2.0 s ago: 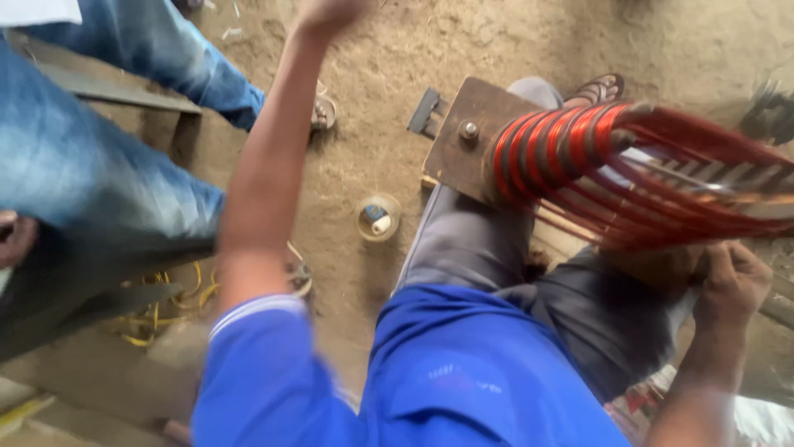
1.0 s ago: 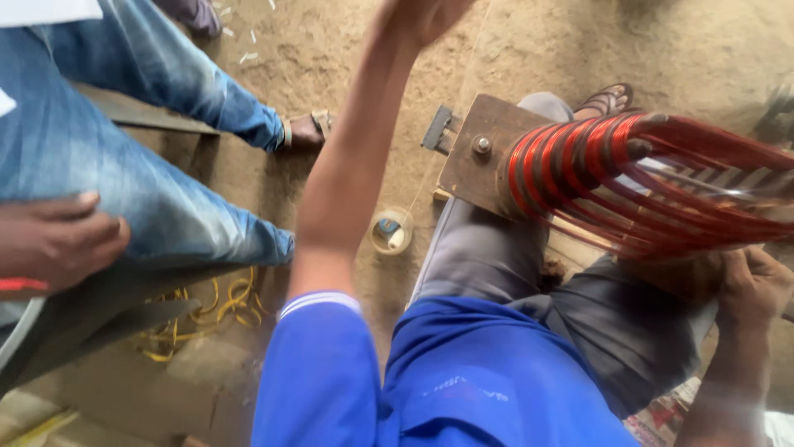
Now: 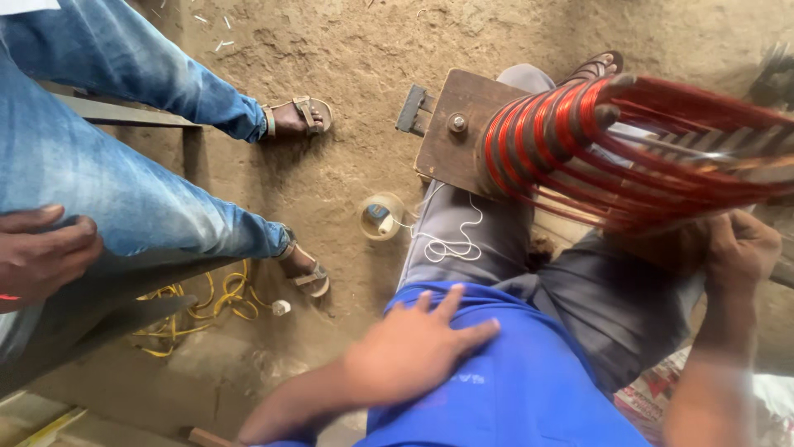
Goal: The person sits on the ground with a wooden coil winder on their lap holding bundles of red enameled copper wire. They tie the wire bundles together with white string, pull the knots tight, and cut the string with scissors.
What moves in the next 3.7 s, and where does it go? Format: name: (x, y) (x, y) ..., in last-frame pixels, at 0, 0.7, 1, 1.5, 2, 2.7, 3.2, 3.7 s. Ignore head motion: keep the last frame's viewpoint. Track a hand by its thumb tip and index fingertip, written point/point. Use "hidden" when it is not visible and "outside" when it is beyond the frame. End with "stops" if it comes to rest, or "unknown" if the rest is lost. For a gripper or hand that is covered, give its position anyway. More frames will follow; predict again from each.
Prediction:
wooden coil winder with red copper wire: (595, 151) (606, 152) (598, 155) (596, 161) (576, 227) (559, 269) (555, 281) (575, 288)
white string: (449, 246) (453, 248) (444, 248) (432, 225) (439, 244) (566, 191) (565, 188) (558, 195)
left hand: (461, 345)/(489, 319) (425, 198)/(427, 204) (337, 139)/(340, 139) (556, 39)/(551, 40) (538, 144)/(540, 141) (541, 214)/(545, 205) (541, 226)/(554, 214) (539, 225)/(552, 216)
right hand: (718, 215)/(702, 232) (716, 211)/(698, 230) (713, 215)/(696, 235) (703, 215)/(689, 243) (691, 260)/(684, 281) (676, 277)/(663, 271) (683, 289)/(693, 278) (587, 192)/(565, 182)

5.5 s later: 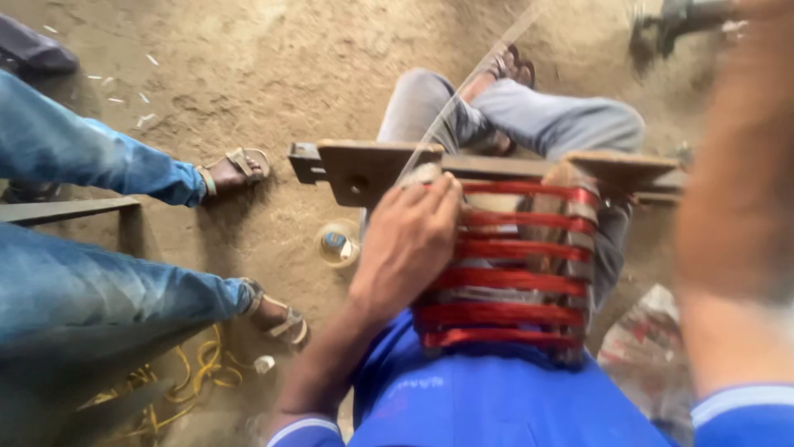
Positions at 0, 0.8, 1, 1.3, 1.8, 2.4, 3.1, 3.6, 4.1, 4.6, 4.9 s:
white string: (453, 102) (512, 141) (529, 132) (534, 41) (418, 165) (507, 162) (526, 179) (547, 164) (550, 205) (451, 158) (553, 167)
left hand: (449, 211)/(452, 180) (468, 214)/(460, 187) (474, 211)/(462, 188) (471, 208)/(461, 186) (473, 204)/(465, 166) (460, 204)/(456, 197) (466, 192)/(454, 203) (474, 212)/(504, 163) (466, 199)/(477, 165) (466, 198)/(479, 160) (482, 210)/(475, 199)
right hand: (552, 30)/outside (555, 127)/(547, 106) (587, 117)/(573, 63) (701, 51)/(676, 40) (548, 154)/(551, 135) (525, 197)/(530, 186) (594, 200)/(600, 193) (523, 233)/(527, 223) (623, 219)/(638, 209) (522, 203)/(514, 182) (615, 100)/(615, 103)

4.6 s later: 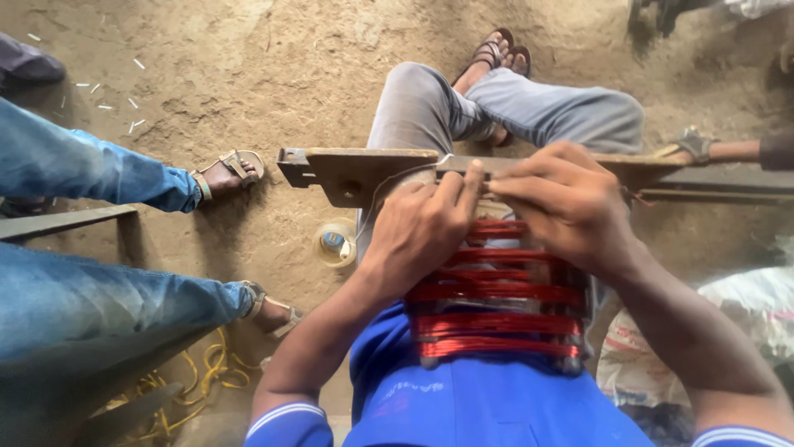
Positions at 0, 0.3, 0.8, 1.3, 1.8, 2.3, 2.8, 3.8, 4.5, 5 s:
white string: (444, 159) (551, 166) (450, 158) (502, 170) (499, 164) (490, 172) (498, 169) (524, 163) (518, 158) (505, 185)
left hand: (461, 200)/(473, 160) (479, 211)/(471, 200) (472, 213)/(479, 198) (485, 206)/(509, 196) (486, 173)/(484, 160) (487, 189)/(488, 160) (478, 216)/(489, 207) (497, 198)/(509, 169) (490, 187)/(489, 168) (494, 205)/(490, 188)
right hand: (519, 204)/(510, 183) (614, 93)/(614, 96) (504, 189)/(499, 190) (506, 190)/(503, 198) (512, 189)/(501, 174) (500, 196)/(490, 180) (505, 180)/(494, 165) (533, 206)/(519, 190) (508, 191)/(505, 168) (510, 190)/(504, 194)

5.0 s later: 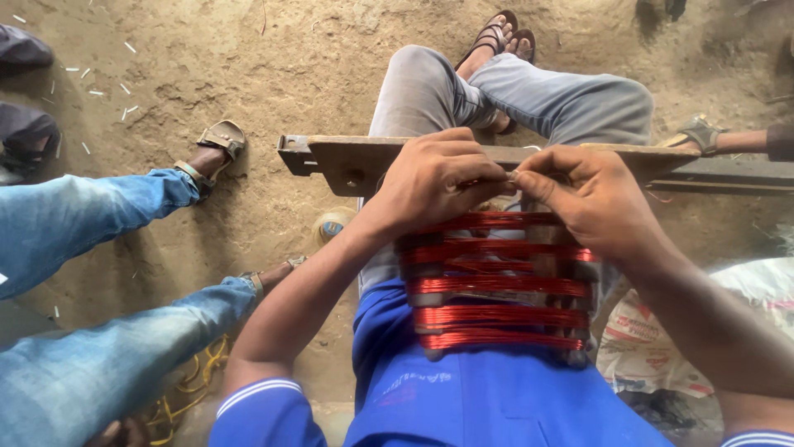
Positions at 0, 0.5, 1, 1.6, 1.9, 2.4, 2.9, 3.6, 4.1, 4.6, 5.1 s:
white string: (515, 174) (542, 155) (543, 154) (551, 165) (525, 152) (510, 136) (499, 156) (500, 156) (495, 177) (511, 172) (499, 203)
left hand: (503, 194)/(499, 177) (507, 182)/(509, 174) (501, 202)/(515, 190) (508, 171)/(510, 153) (510, 178)/(506, 153) (500, 203)/(499, 168) (489, 194)/(500, 180) (491, 191)/(478, 175) (476, 189)/(490, 173) (485, 227)/(474, 213) (469, 228)/(467, 217)
right hand: (520, 179)/(513, 183) (532, 222)/(528, 223) (532, 202)/(543, 224) (504, 263)/(520, 248) (526, 186)/(517, 158) (525, 146)/(539, 147) (528, 253)/(535, 244) (506, 190)/(513, 175) (507, 190)/(506, 171) (522, 168)/(542, 153) (506, 154)/(521, 143)

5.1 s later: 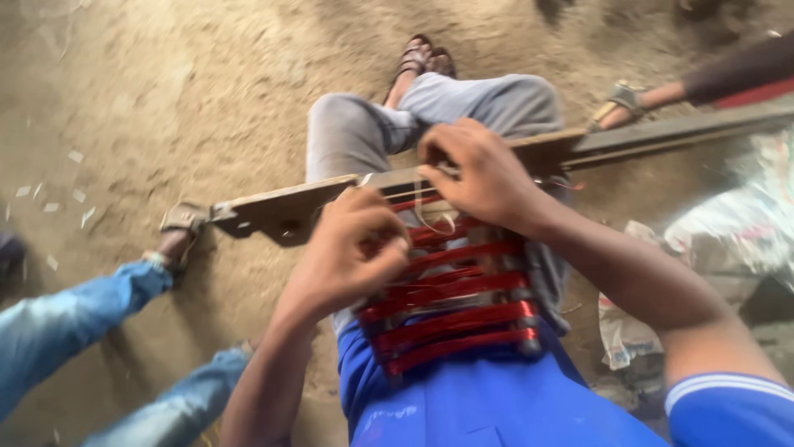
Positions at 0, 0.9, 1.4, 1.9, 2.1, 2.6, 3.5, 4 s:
wooden coil winder with red copper wire: (447, 267) (394, 172) (393, 165) (391, 160) (387, 161) (404, 132) (412, 125) (429, 149)
white string: (429, 217) (383, 115) hidden hidden hidden (308, 207) (317, 195) hidden
left hand: (401, 249)/(399, 239) (565, 268)/(573, 263) (485, 288)/(500, 259) (475, 305)/(482, 292) (533, 284)/(554, 245) (540, 252)/(551, 229) (563, 256)/(578, 224) (231, 81)/(183, 53)
right hand: (423, 172)/(432, 158) (376, 122)/(375, 105) (377, 121)/(375, 103) (379, 97)/(383, 85) (371, 104)/(373, 95) (418, 95)/(418, 86) (424, 85)/(431, 76) (421, 84)/(426, 77)

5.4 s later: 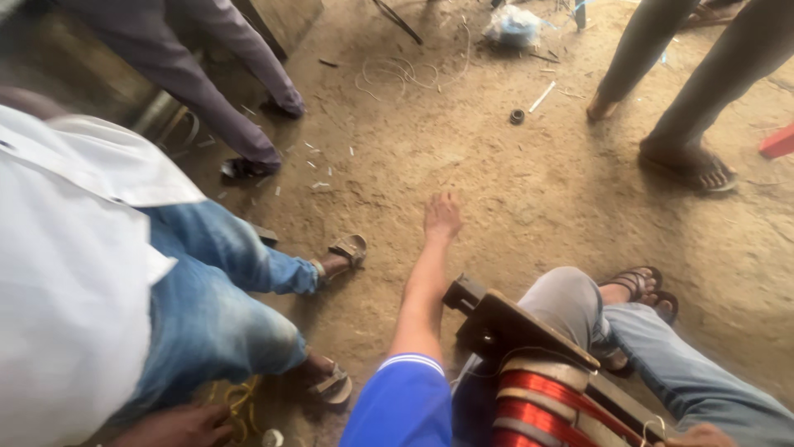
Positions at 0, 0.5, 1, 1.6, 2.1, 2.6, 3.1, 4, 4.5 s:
wooden coil winder with red copper wire: (546, 391) hidden hidden (537, 398) (544, 409) outside outside (550, 408) (547, 409)
white string: (653, 427) hidden hidden (632, 417) (649, 442) outside (674, 440) hidden hidden
left hand: (459, 209)/(458, 190) (473, 215)/(470, 201) (472, 211)/(469, 201) (482, 230)/(481, 215) (497, 215)/(496, 203) (568, 245)/(574, 216) outside/(672, 412) (659, 419)/(693, 426) (659, 407)/(655, 402)

